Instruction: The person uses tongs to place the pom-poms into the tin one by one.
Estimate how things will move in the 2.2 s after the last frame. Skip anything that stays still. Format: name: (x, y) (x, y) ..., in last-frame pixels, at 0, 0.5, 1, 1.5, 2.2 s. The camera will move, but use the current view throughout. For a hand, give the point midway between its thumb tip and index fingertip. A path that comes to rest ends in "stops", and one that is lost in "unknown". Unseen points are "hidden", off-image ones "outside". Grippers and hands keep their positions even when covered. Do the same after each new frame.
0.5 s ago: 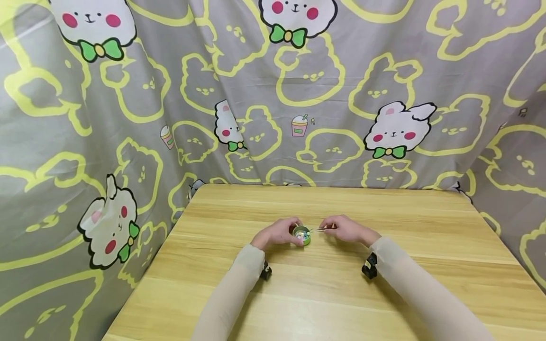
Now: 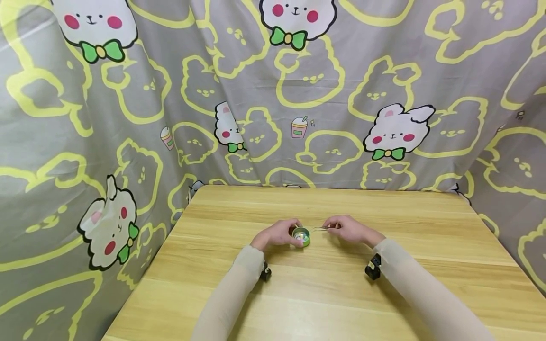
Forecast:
small metal tongs: (325, 227) (345, 225) (361, 225) (361, 230) (358, 231)
right hand: (327, 231) (344, 228) (360, 229) (363, 233) (360, 234)

